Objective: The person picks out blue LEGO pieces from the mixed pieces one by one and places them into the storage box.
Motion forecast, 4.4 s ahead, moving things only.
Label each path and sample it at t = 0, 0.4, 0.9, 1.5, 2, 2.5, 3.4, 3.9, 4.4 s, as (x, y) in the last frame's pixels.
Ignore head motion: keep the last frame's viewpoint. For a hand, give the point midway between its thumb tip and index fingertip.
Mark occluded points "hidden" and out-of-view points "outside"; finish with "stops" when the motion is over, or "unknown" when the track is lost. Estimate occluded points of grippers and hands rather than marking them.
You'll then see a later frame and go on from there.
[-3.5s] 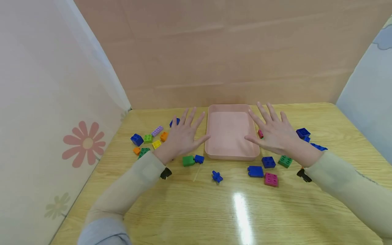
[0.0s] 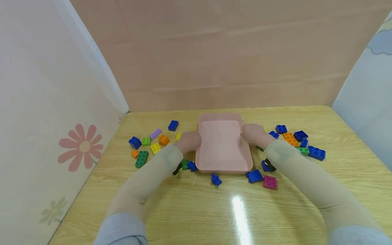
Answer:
blue smooth-topped brick: (255, 176) (255, 176) (255, 176) (255, 176) (255, 176) (255, 176) (254, 178) (255, 177) (262, 169)
right hand: (248, 136) (248, 138) (249, 138) (249, 140) (264, 133) (259, 158) (257, 178) (258, 180) (264, 172)

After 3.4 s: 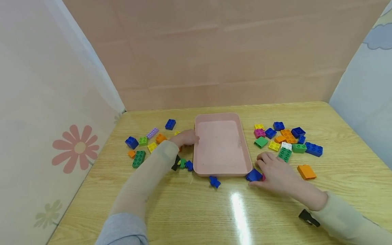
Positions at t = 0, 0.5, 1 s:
blue smooth-topped brick: (254, 176) (254, 175) (261, 167)
right hand: (257, 176) (257, 178) (263, 170)

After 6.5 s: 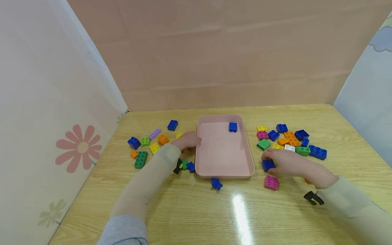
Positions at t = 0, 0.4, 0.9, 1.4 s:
blue square brick: (268, 165) (268, 162) (265, 145) (254, 134)
right hand: (269, 169) (269, 165) (266, 149) (256, 137)

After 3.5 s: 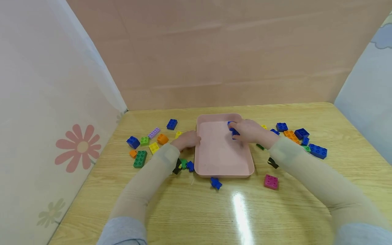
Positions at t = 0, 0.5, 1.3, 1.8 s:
right hand: (235, 134) (243, 130) (282, 118) (285, 125)

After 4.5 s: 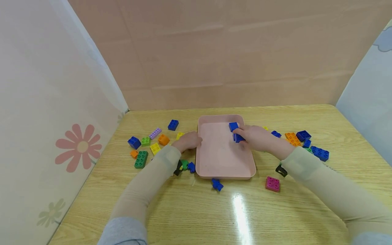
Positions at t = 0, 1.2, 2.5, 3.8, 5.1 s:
right hand: (240, 139) (240, 148) (260, 130) (275, 136) (276, 129)

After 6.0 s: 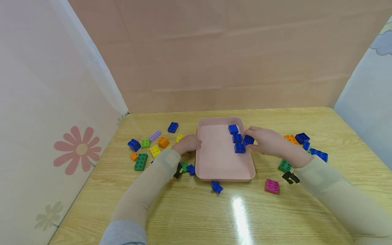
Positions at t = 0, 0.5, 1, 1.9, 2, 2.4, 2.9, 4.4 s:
blue square brick: (248, 140) (241, 153) (242, 156) stops
right hand: (250, 144) (243, 157) (242, 160) (244, 155) (246, 154) (256, 146) (273, 136) unknown

